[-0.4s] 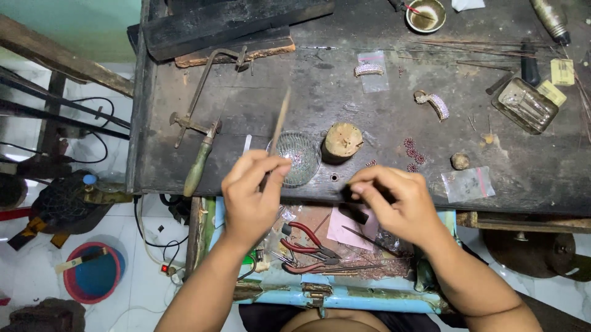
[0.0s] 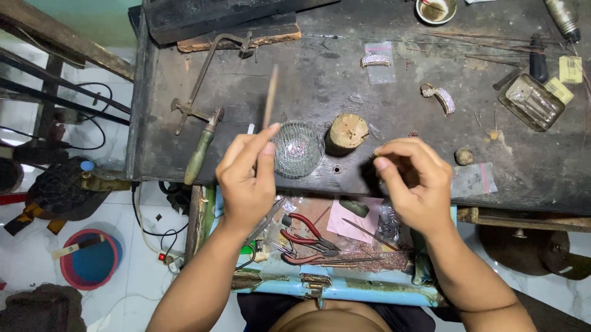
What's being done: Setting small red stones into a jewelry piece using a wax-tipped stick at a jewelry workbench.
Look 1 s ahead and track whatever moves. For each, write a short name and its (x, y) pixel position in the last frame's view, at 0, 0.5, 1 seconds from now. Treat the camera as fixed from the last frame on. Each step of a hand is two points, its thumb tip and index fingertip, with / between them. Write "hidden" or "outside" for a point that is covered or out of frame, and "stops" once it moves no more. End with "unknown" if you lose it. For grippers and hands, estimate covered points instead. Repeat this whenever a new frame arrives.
thin metal hand file: (268, 111) (334, 160) (305, 161)
left hand: (268, 144)/(279, 129) (341, 202)/(336, 189) (313, 183)/(311, 179)
right hand: (379, 155)/(378, 153) (350, 186)/(353, 182) (375, 183)/(367, 184)

